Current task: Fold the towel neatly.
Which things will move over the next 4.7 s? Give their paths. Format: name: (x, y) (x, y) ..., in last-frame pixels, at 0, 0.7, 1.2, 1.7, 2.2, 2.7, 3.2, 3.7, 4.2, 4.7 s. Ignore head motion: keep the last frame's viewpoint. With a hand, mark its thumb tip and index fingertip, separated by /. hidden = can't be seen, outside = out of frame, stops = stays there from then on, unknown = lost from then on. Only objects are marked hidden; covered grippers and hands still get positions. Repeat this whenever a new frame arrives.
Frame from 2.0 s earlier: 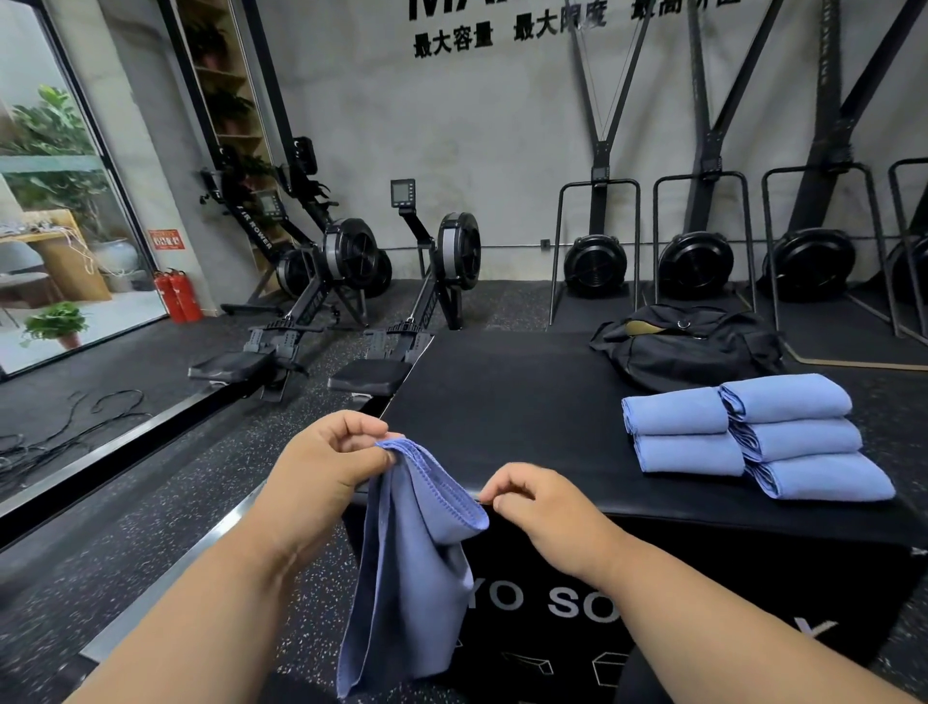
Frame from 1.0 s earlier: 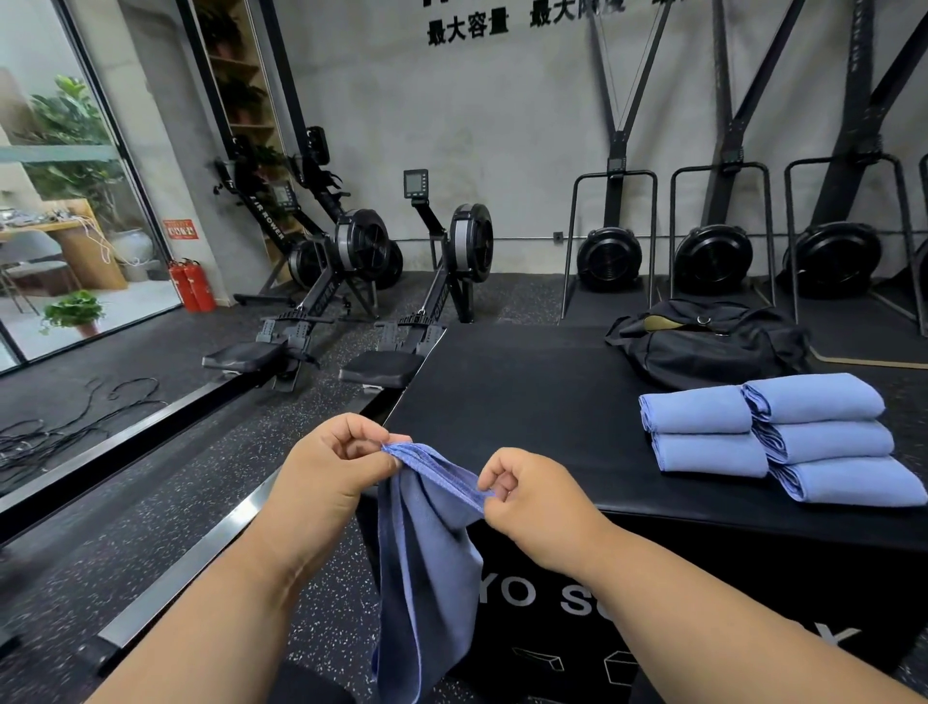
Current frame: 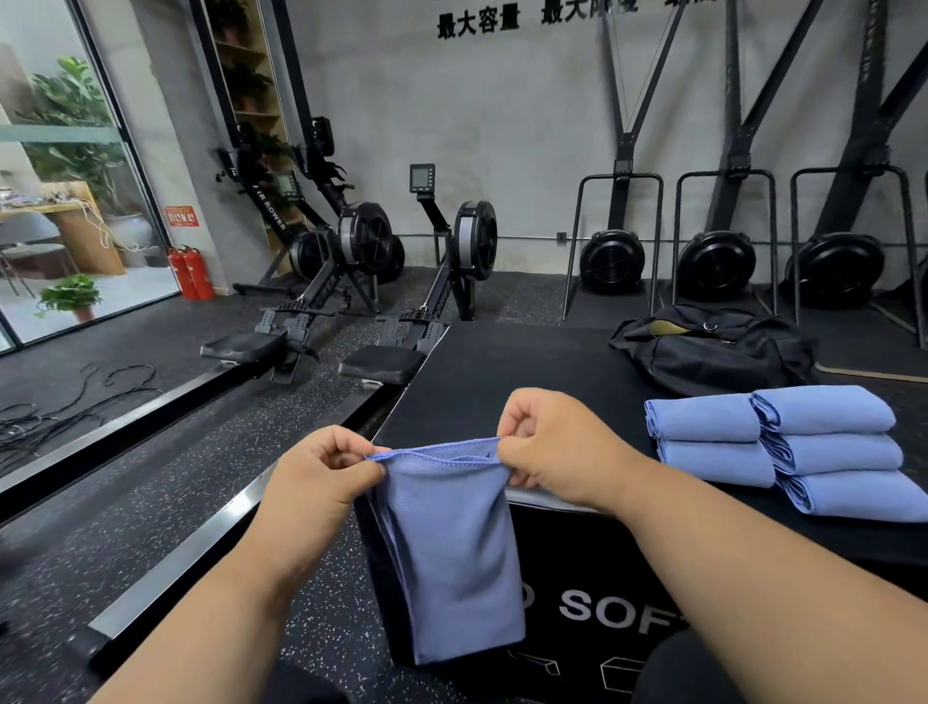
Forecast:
blue microfiber towel: (451, 549) (415, 559) (473, 554) (481, 478) (490, 320) (490, 435) (490, 455) (491, 456) (492, 461) (492, 447)
left hand: (389, 473)/(380, 460) (387, 475)/(382, 454) (398, 510)/(407, 484) (417, 397)/(426, 369) (429, 371)/(452, 357) (444, 459)/(450, 450) (474, 382)/(461, 381) (471, 375)/(466, 387) (486, 376)/(464, 359) (496, 413)/(472, 379)
right hand: (517, 449)/(509, 445) (526, 491)/(539, 500) (514, 491)/(526, 487) (522, 382)/(512, 374) (535, 371)/(529, 364) (529, 449)/(521, 434) (519, 399)/(523, 385) (521, 379)/(522, 390) (514, 379)/(527, 390) (505, 413)/(498, 398)

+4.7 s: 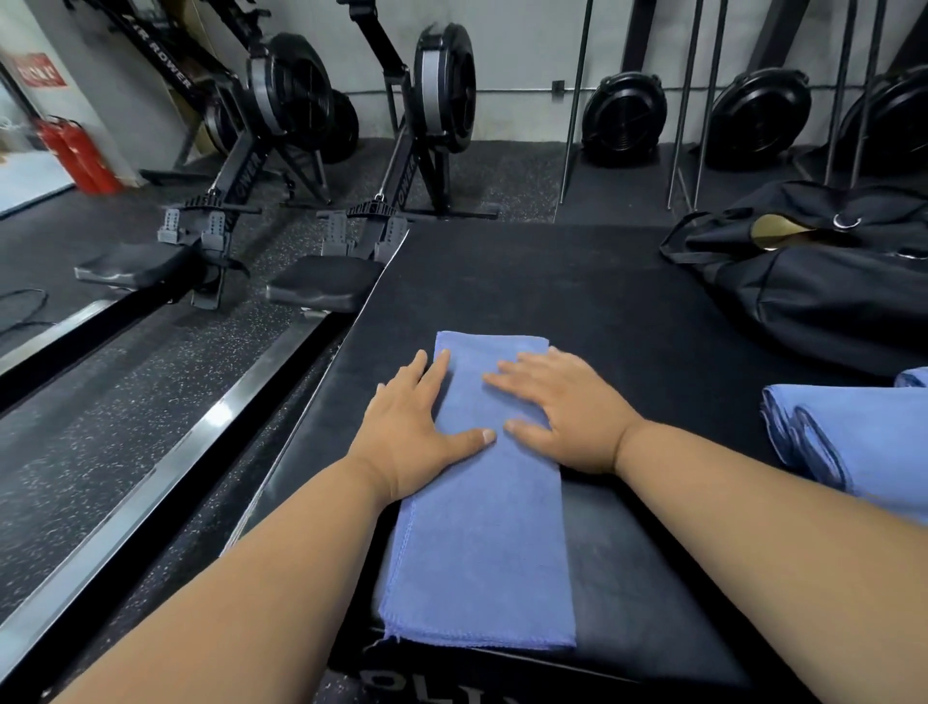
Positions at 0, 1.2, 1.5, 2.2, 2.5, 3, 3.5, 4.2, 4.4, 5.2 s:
blue microfiber towel: (486, 486) (496, 500) (490, 473) (483, 476) (481, 472) (484, 489) (479, 502) (466, 495) (445, 501) (459, 510)
left hand: (492, 431)/(444, 349) (487, 542)/(456, 446) (513, 472)/(482, 403) (503, 386)/(481, 343) (479, 390)/(434, 334) (425, 553)/(415, 463) (430, 654)/(434, 563) (410, 583)/(409, 605) (403, 601)/(388, 636) (394, 565)/(368, 598)
right hand: (508, 423)/(491, 382) (550, 572)/(513, 493) (527, 455)/(511, 409) (516, 366)/(512, 325) (511, 388)/(512, 337) (535, 603)/(517, 472) (526, 663)/(506, 551) (511, 656)/(500, 553) (535, 612)/(493, 582) (524, 542)/(515, 545)

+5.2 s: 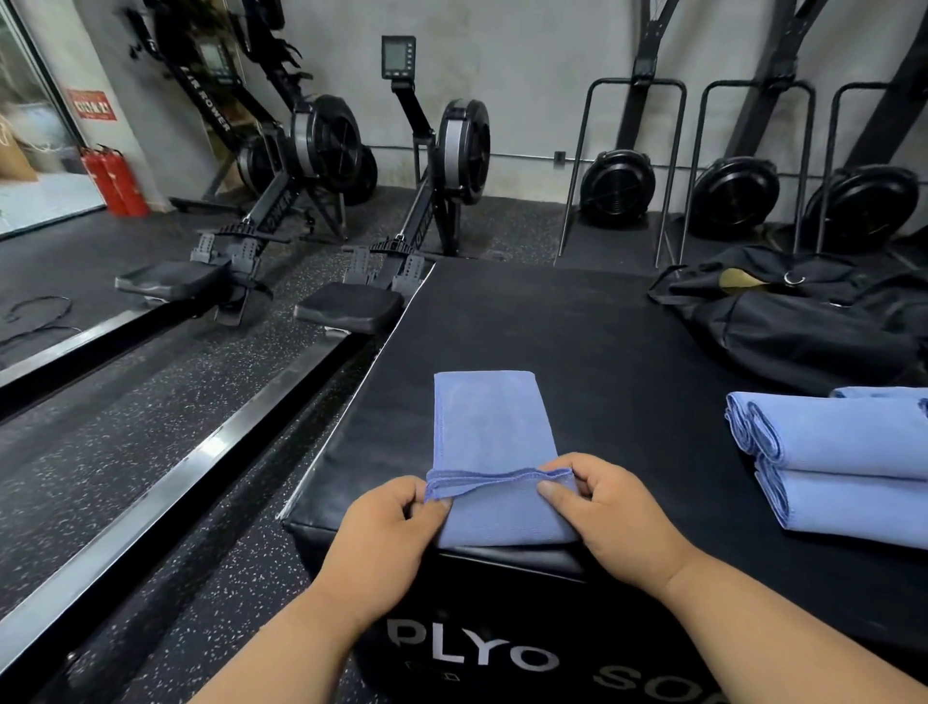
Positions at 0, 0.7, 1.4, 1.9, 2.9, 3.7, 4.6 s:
blue microfiber towel: (494, 457) (499, 457) (498, 458) (502, 460) (504, 473) (507, 470) (511, 511)
left hand: (444, 495)/(421, 522) (440, 480)/(428, 508) (440, 506)/(469, 490) (466, 566)/(467, 470) (454, 483)/(447, 463) (478, 508)/(478, 477) (453, 485)/(447, 473)
right hand: (543, 483)/(537, 486) (549, 483)/(552, 465) (563, 505)/(537, 494) (552, 548)/(536, 487) (562, 489)/(555, 459) (567, 488)/(546, 479) (571, 485)/(565, 466)

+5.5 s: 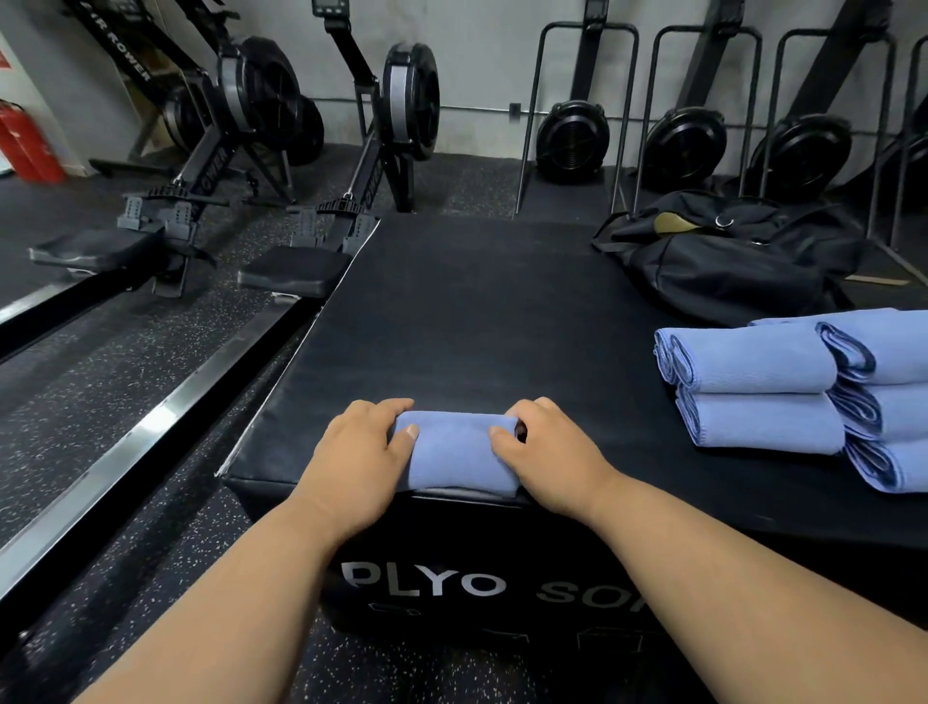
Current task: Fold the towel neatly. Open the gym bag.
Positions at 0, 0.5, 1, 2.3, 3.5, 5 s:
blue microfiber towel: (458, 451) (592, 460) (758, 373) (812, 460) (837, 471) (837, 471)
black gym bag: (732, 258) (732, 258) (732, 258) (732, 258) (732, 262) (527, 323)
left hand: (407, 424)/(408, 398) (530, 453)/(516, 426) (669, 357)/(668, 344) (715, 302)/(705, 284) (680, 313)/(687, 301) (494, 369)/(484, 372)
right hand: (501, 427)/(512, 442) (631, 413)/(630, 411) (891, 391)/(871, 396) (809, 450)/(800, 453) (806, 449)/(798, 447) (806, 458)/(788, 459)

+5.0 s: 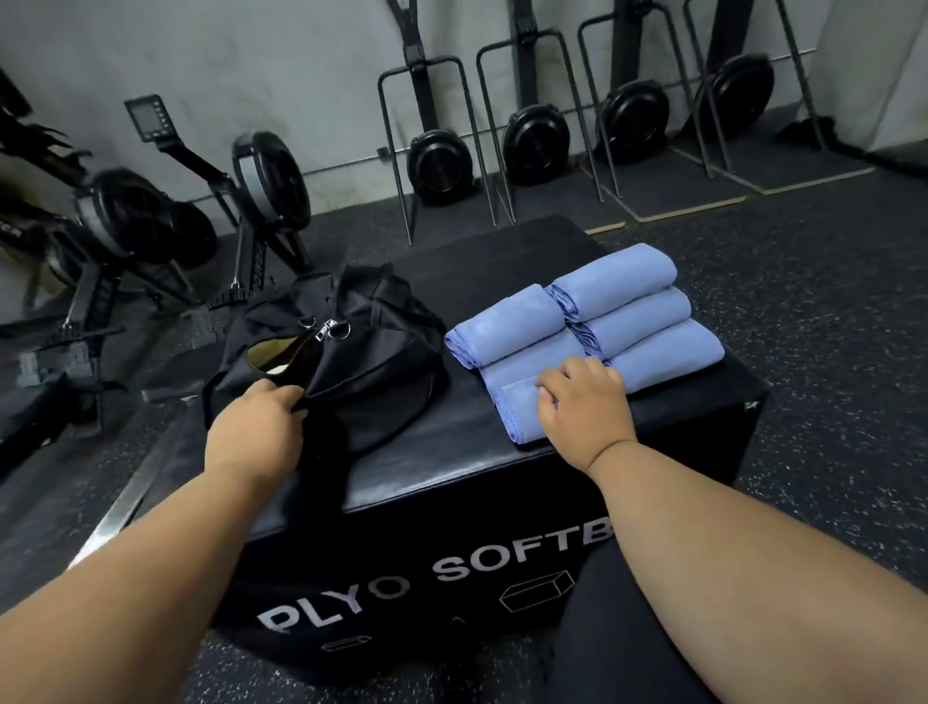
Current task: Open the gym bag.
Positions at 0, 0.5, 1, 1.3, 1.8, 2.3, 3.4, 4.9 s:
black gym bag: (334, 363) (315, 440) (275, 466) (309, 448) (313, 445) (324, 443) (319, 443) (292, 442)
left hand: (296, 411)/(289, 416) (229, 521)/(237, 495) (238, 483)/(237, 453) (253, 448)/(267, 431) (220, 414)/(189, 353) (229, 424)/(187, 357) (223, 325)/(224, 327) (222, 390)/(184, 358)
right hand: (553, 394)/(551, 399) (446, 452)/(452, 406) (340, 444)/(336, 378) (344, 437)/(346, 393) (382, 441)/(384, 424) (422, 429)/(416, 384) (321, 415)/(330, 367) (317, 419)/(314, 366)

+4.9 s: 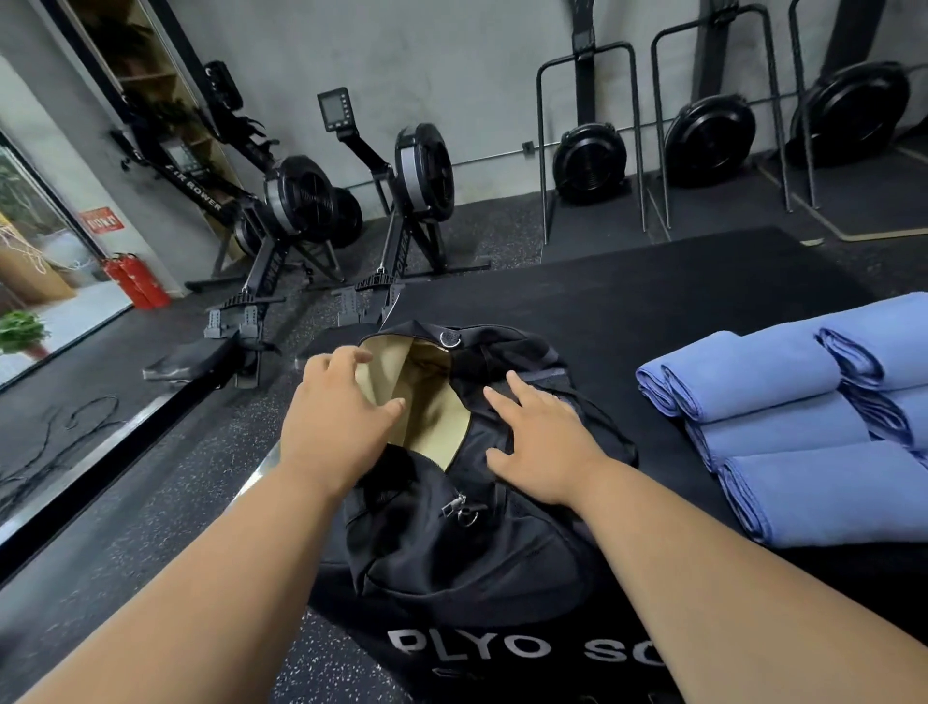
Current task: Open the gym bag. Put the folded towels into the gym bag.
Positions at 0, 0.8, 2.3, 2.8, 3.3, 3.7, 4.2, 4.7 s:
blue microfiber towel: (829, 494) (829, 494) (777, 528) (707, 520) (562, 453) (475, 427) (423, 407) (425, 413)
black gym bag: (464, 472) (497, 477) (479, 472) (479, 472) (479, 472) (439, 494) (423, 488) (417, 493)
left hand: (403, 401)/(369, 359) (531, 442)/(512, 409) (781, 540)/(732, 508) (679, 494)/(652, 440) (481, 448)/(485, 405) (382, 485)/(395, 478) (361, 474)/(370, 477) (356, 483)/(371, 470)
right hand: (488, 447)/(487, 384) (771, 468)/(749, 432) (789, 487)/(785, 497) (729, 505)/(723, 516) (580, 439)/(565, 390) (487, 407)/(473, 372) (418, 412)/(420, 379) (432, 409)/(430, 380)

